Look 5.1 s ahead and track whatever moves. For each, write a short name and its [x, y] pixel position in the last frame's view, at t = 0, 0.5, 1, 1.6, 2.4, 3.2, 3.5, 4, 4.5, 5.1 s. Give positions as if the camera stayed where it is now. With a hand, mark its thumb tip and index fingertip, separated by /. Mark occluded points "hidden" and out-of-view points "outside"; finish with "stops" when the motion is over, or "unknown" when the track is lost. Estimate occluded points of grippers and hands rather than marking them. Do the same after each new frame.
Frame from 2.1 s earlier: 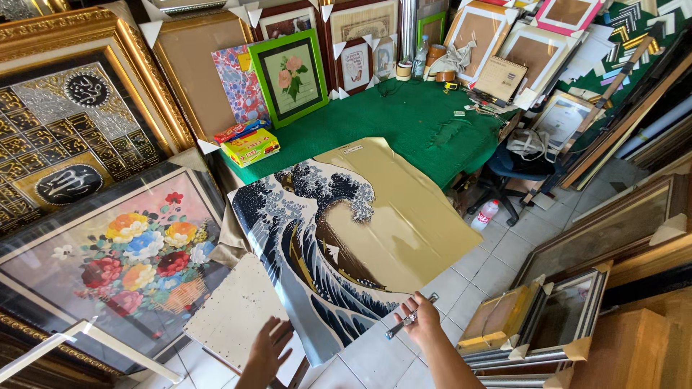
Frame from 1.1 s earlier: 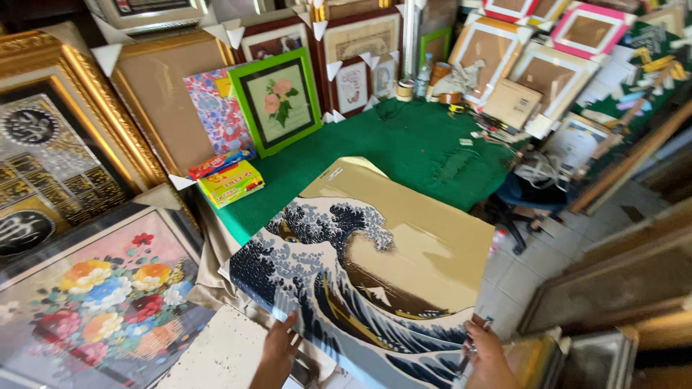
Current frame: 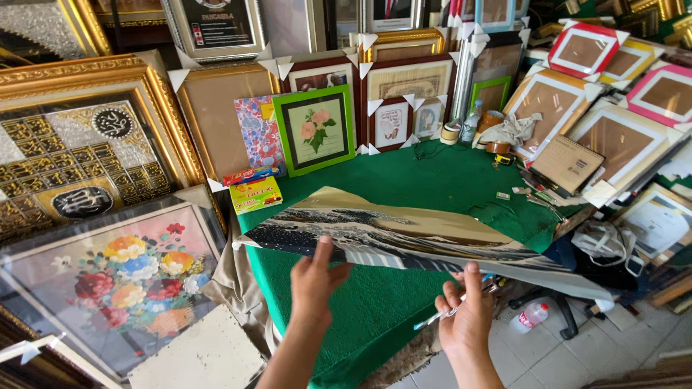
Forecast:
Great Wave fabric print on plywood board: [395, 234] [389, 216] [365, 198] [400, 172] [381, 164] [397, 162] [400, 159] [402, 153] stops
metal stapler with blue tips: [458, 305] [452, 268] [443, 243] [448, 184] [394, 130] [431, 162] [428, 154] [429, 146] [427, 144] [434, 131]
left hand: [328, 240]/[333, 253] [296, 217]/[296, 238] [382, 192]/[384, 201] [405, 159]/[408, 164] [402, 150]/[403, 156] [404, 139]/[404, 149] [406, 136]/[405, 147] [413, 122]/[408, 134] [410, 121]/[407, 133] [405, 105]/[403, 105]
right hand: [469, 266]/[460, 281] [458, 238]/[460, 252] [451, 205]/[452, 224] [435, 156]/[441, 169] [396, 134]/[405, 132] [416, 124]/[416, 142] [421, 129]/[424, 142] [419, 119]/[418, 130] [419, 115]/[421, 128] [418, 104]/[418, 120]

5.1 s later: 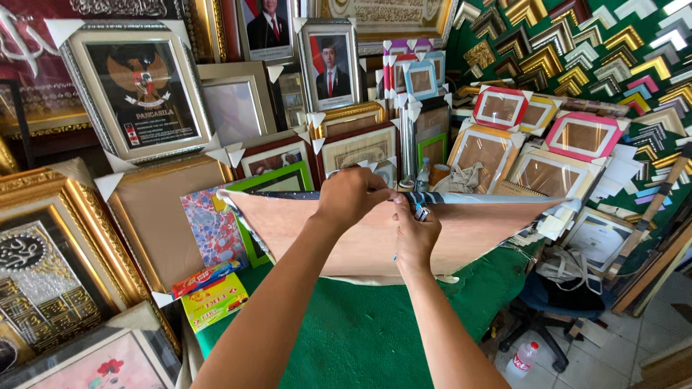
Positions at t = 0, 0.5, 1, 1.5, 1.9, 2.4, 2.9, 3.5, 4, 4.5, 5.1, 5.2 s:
Great Wave fabric print on plywood board: [384, 236] [368, 223] [366, 225] [366, 223] [366, 223] [363, 226] [373, 223] [370, 224] [369, 226] [361, 234] [353, 369] [363, 379]
metal stapler with blue tips: [419, 214] [389, 240] [390, 218] [396, 181] [396, 178] [438, 241] [449, 222] [446, 228] [448, 231] [463, 239] outside outside
left hand: [387, 193]/[384, 192] [380, 177]/[378, 173] [380, 174]/[380, 170] [381, 175]/[380, 170] [381, 175]/[384, 173] [387, 179]/[390, 175] [442, 161]/[426, 186] [429, 181]/[428, 177] [432, 183]/[431, 179] [435, 200]/[434, 196] outside outside
right hand: [398, 189]/[401, 204] [394, 204]/[392, 204] [400, 184]/[392, 188] [389, 186]/[396, 187] [392, 194]/[402, 187] [452, 177]/[441, 185] [447, 180]/[447, 192] [450, 191]/[455, 197] [460, 193]/[451, 209] [458, 188]/[457, 203] outside outside

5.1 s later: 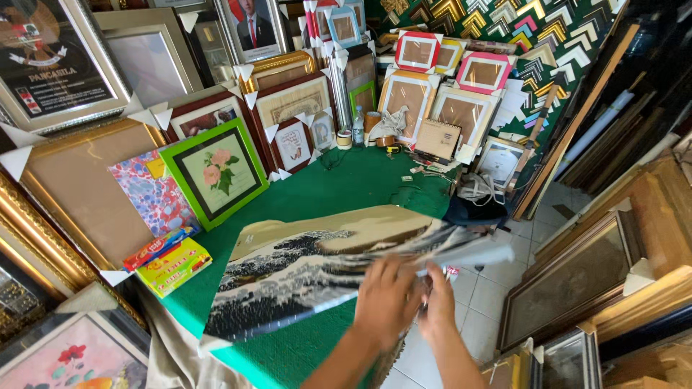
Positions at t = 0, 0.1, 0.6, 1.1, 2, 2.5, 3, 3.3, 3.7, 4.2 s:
Great Wave fabric print on plywood board: [330, 268] [339, 276] [342, 292] [346, 298] [332, 227] [319, 188] [314, 164] [312, 160] [312, 157] [315, 154]
metal stapler with blue tips: [424, 290] [416, 329] outside outside [417, 250] [396, 191] [383, 121] [379, 120] [375, 113] [398, 151]
left hand: [421, 284]/[417, 268] [415, 332]/[412, 335] [360, 378]/[358, 382] [390, 384]/[383, 387] [360, 229]/[358, 235] [395, 174]/[394, 164] [364, 131]/[366, 125] [362, 120]/[364, 116] [362, 116]/[363, 111] [364, 109]/[369, 103]
right hand: [426, 261]/[429, 277] [426, 289]/[430, 301] [411, 360]/[419, 373] [412, 372]/[420, 373] [405, 221]/[407, 230] [393, 169]/[390, 176] [381, 126]/[376, 115] [376, 124]/[378, 112] [371, 114]/[375, 107] [398, 101]/[395, 111]

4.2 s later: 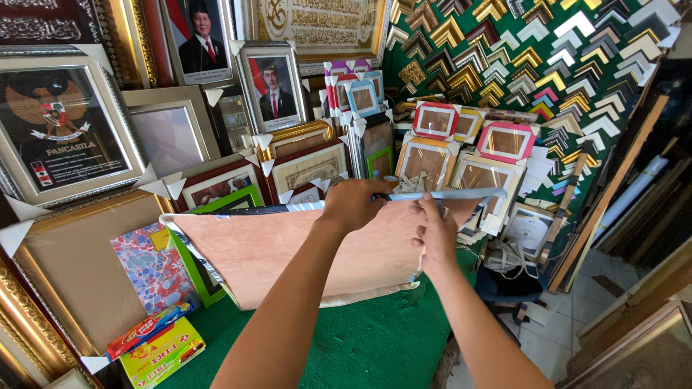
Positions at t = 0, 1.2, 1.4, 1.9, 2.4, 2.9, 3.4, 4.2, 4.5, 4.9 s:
Great Wave fabric print on plywood board: [327, 251] [323, 240] [323, 240] [320, 240] [328, 241] [324, 241] [327, 237] [320, 239] stops
metal stapler with blue tips: [424, 251] [406, 233] [407, 214] [398, 184] [434, 232] [439, 224] [438, 230] [433, 181] [430, 182] [456, 226]
left hand: [384, 201]/[390, 194] [388, 185]/[387, 183] [387, 186]/[386, 187] [387, 186]/[385, 189] [393, 186]/[393, 188] [411, 185]/[413, 186] [424, 179]/[415, 185] [421, 182]/[413, 186] [421, 190]/[416, 191] [422, 188]/[420, 190]
right hand: [423, 195]/[420, 203] [411, 202]/[407, 210] [400, 195]/[406, 193] [393, 189]/[403, 193] [441, 186]/[439, 190] [436, 180]/[439, 191] [439, 182]/[441, 192] [429, 189]/[436, 191] [420, 190]/[435, 195] [455, 197]/[456, 201]

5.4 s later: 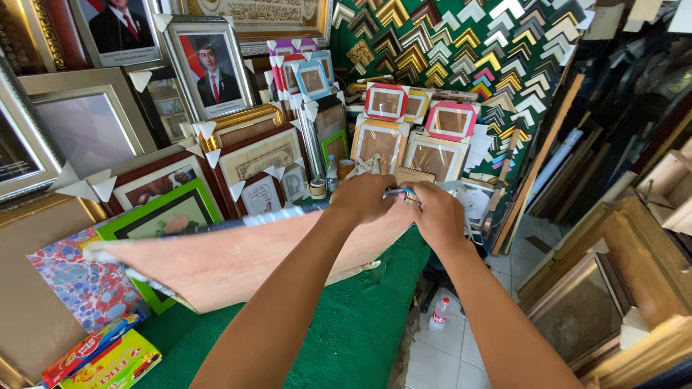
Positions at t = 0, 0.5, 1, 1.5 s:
Great Wave fabric print on plywood board: [268, 254] [307, 341] outside outside
metal stapler with blue tips: [411, 197] [447, 306] outside outside
left hand: [392, 197]/[393, 189] [379, 323]/[390, 328] outside outside
right hand: [410, 200]/[405, 185] [452, 312]/[449, 297] outside outside

